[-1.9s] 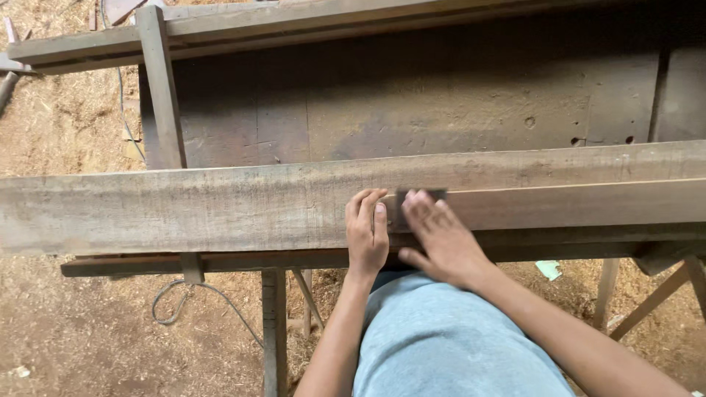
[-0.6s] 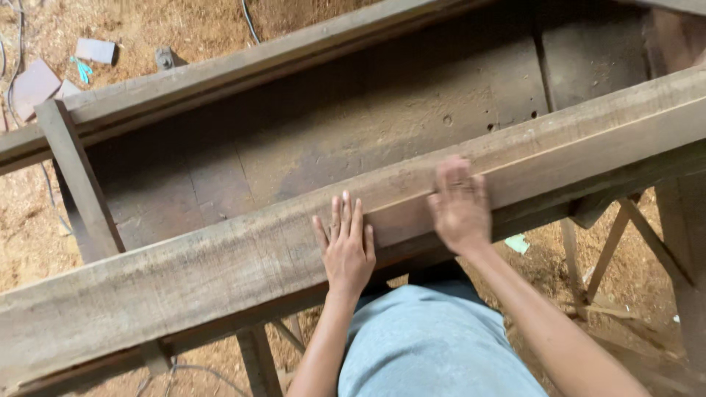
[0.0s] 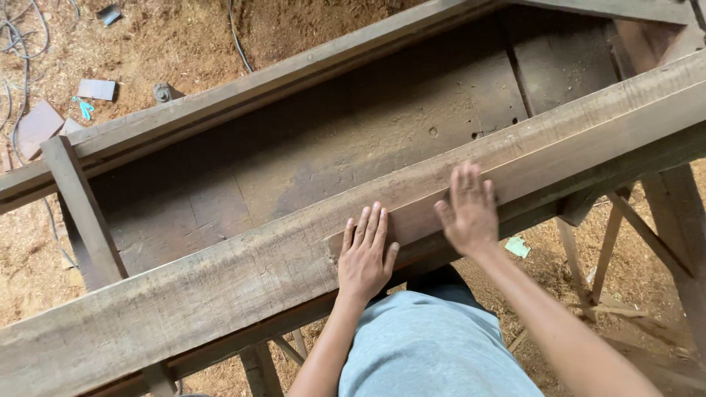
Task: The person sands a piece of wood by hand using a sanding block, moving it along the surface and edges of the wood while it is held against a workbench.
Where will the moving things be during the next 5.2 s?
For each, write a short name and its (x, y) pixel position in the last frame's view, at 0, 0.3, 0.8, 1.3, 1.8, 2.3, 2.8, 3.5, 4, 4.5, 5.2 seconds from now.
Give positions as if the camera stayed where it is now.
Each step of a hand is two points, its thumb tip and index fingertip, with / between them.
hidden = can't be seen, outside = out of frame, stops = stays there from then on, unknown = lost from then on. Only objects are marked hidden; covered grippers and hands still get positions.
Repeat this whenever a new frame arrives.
dark sanding block: (471, 196) (480, 195) (409, 227) (452, 201) (482, 196) (499, 202) (537, 180) (536, 180) (588, 144) (607, 137) (662, 121)
narrow wooden plank: (574, 152) (576, 152) (576, 147) (580, 144) (592, 145) (593, 148) (584, 150) (580, 154) (590, 136) (598, 142) (589, 141)
left hand: (395, 245)/(382, 210) (399, 246)/(382, 209) (388, 242)/(379, 208) (404, 235)/(396, 202) (430, 222)/(418, 189) (465, 210)/(454, 177) (469, 208)/(457, 181) (506, 196)/(499, 165) (550, 161)/(541, 130) (567, 158)/(550, 129) (589, 151)/(574, 121)
right hand: (426, 211)/(442, 170) (427, 208)/(451, 165) (399, 233)/(398, 196) (418, 232)/(436, 192) (449, 221)/(462, 178) (484, 224)/(491, 180) (496, 205)/(513, 168) (536, 186)/(529, 154) (575, 167)/(575, 128) (594, 155)/(587, 124) (620, 141)/(642, 106)

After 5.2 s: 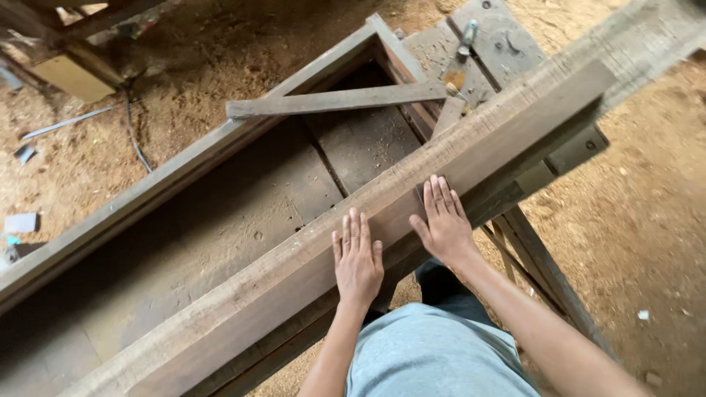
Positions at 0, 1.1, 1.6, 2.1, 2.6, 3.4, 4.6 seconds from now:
dark sanding block: (437, 198) (480, 156) (474, 168) (468, 162) (461, 151) (496, 147) (549, 122)
narrow wooden plank: (377, 229) (395, 218) (397, 215) (403, 207) (401, 203) (429, 211) (426, 211)
left hand: (378, 240)/(361, 213) (452, 211)/(425, 171) (454, 211)/(428, 170) (455, 196)/(427, 166) (429, 202)/(413, 184) (471, 212)/(458, 169) (495, 192)/(484, 151)
right hand: (405, 224)/(419, 186) (464, 179)/(467, 141) (463, 200)/(455, 164) (467, 194)/(450, 163) (454, 167)/(447, 157) (485, 186)/(485, 149) (541, 131)/(531, 109)

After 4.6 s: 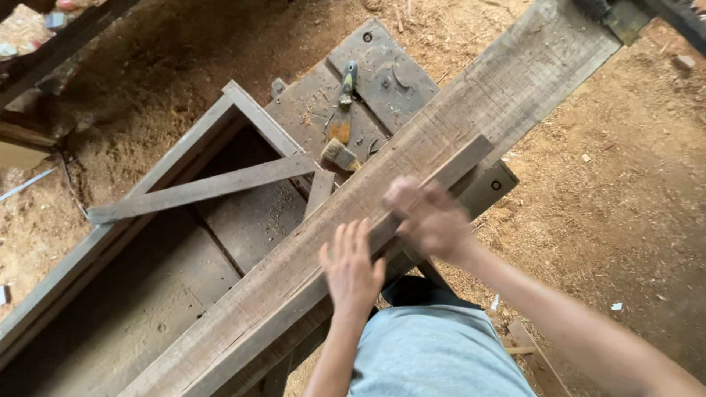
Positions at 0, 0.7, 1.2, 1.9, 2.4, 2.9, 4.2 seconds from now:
dark sanding block: (408, 201) (451, 158) (442, 168) (403, 189) (356, 233) (329, 266) (340, 244)
narrow wooden plank: (300, 304) (305, 298) (295, 304) (282, 309) (280, 313) (271, 320) (271, 306)
left hand: (383, 263)/(363, 222) (392, 237)/(394, 197) (399, 238)/(389, 201) (375, 255)/(350, 222) (342, 285)/(313, 250) (313, 295)/(300, 265) (317, 288)/(291, 277)
right hand: (397, 215)/(391, 184) (435, 177)/(432, 144) (415, 193)/(411, 173) (382, 220)/(375, 185) (349, 258)/(336, 228) (328, 280)/(315, 248) (320, 272)/(318, 228)

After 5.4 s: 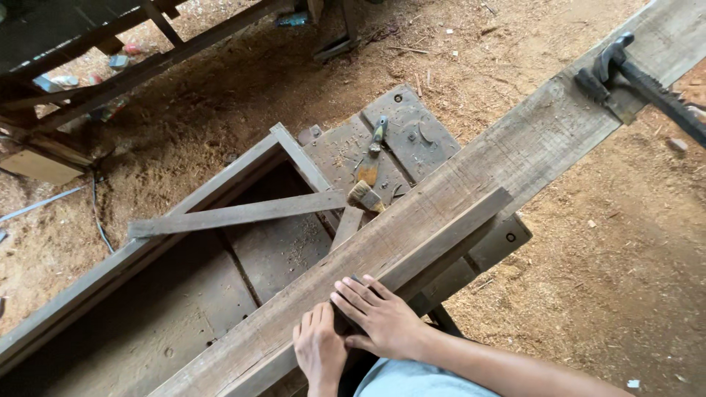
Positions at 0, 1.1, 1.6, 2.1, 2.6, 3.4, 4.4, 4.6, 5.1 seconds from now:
dark sanding block: (356, 299) (394, 276) (401, 266) (422, 265) (409, 270) (348, 295) (351, 301) (388, 278) (412, 252)
narrow wooden plank: (303, 347) (304, 348) (303, 350) (309, 345) (314, 337) (300, 348) (290, 357) (289, 357) (310, 341)
left hand: (332, 330)/(329, 306) (371, 318)/(365, 282) (381, 305)/(376, 273) (385, 308)/(380, 273) (386, 309)/(381, 272) (338, 343)/(322, 304) (336, 344)/(322, 312) (356, 331)/(342, 296) (389, 304)/(375, 266)
right hand: (345, 345)/(338, 292) (382, 296)/(378, 264) (388, 288)/(388, 256) (403, 291)/(401, 257) (394, 302)/(393, 264) (337, 327)/(334, 282) (343, 325)/(338, 291) (370, 299)/(365, 266) (394, 275)/(389, 248)

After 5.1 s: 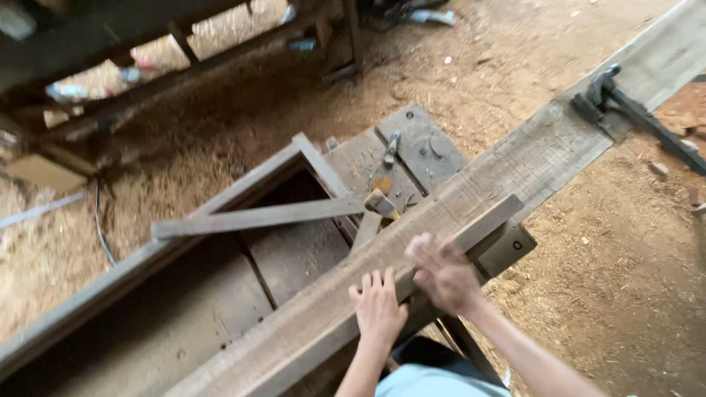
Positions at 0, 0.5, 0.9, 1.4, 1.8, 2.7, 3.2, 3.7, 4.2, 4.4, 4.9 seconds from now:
dark sanding block: (428, 257) (470, 236) (484, 216) (487, 214) (498, 215) (492, 216) (482, 223) (466, 231) (446, 254) (454, 244) (433, 262)
narrow wooden plank: (329, 344) (337, 333) (337, 325) (337, 321) (337, 338) (345, 330) (339, 336) (333, 336) stops
left hand: (405, 308)/(392, 271) (435, 282)/(429, 246) (432, 276)/(422, 253) (434, 270)/(418, 248) (434, 281)/(428, 256) (471, 255)/(463, 232) (460, 264)/(450, 237) (456, 275)/(441, 243) (444, 284)/(427, 251) (440, 288)/(417, 259) (422, 306)/(396, 274)
right hand: (411, 279)/(405, 254) (468, 249)/(453, 226) (468, 237)/(462, 214) (464, 232)/(456, 208) (482, 231)/(473, 206) (484, 229)/(478, 206) (473, 232)/(466, 211) (457, 243)/(448, 220) (445, 259)/(438, 239) (436, 260)/(432, 234) (430, 302)/(418, 247)

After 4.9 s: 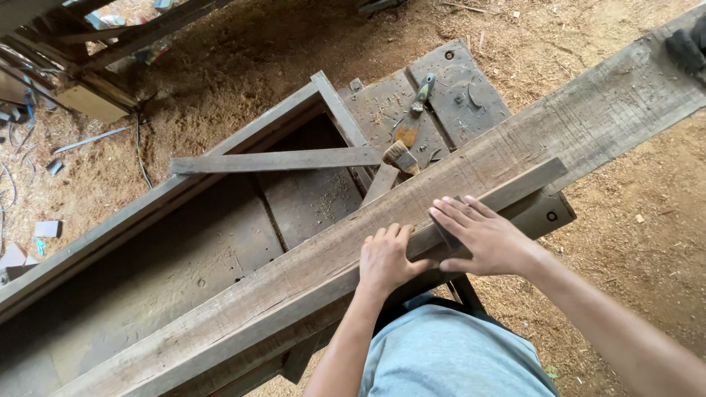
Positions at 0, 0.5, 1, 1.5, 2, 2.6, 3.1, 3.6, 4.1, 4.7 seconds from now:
dark sanding block: (450, 222) (438, 223) (423, 237) (400, 244) (392, 248) (388, 253) (386, 253) (382, 260) (375, 264) (387, 264)
narrow wooden plank: (336, 287) (336, 287) (326, 294) (325, 292) (325, 294) (328, 294) (326, 295) (324, 296) (314, 301) (310, 308)
left hand: (433, 266)/(409, 231) (422, 271)/(397, 237) (400, 272)/(385, 243) (397, 271)/(372, 247) (385, 277)/(372, 254) (385, 276)/(373, 258) (371, 283)/(363, 253) (362, 291)/(351, 261) (352, 300)/(339, 270) (349, 304)/(336, 274)
right hand: (442, 263)/(436, 205) (432, 242)/(423, 212) (408, 281)/(402, 221) (402, 263)/(389, 229) (380, 286)/(378, 235) (391, 271)/(377, 239) (376, 294)/(373, 244) (371, 299)/(366, 251) (368, 302)/(367, 251) (384, 294)/(375, 252)

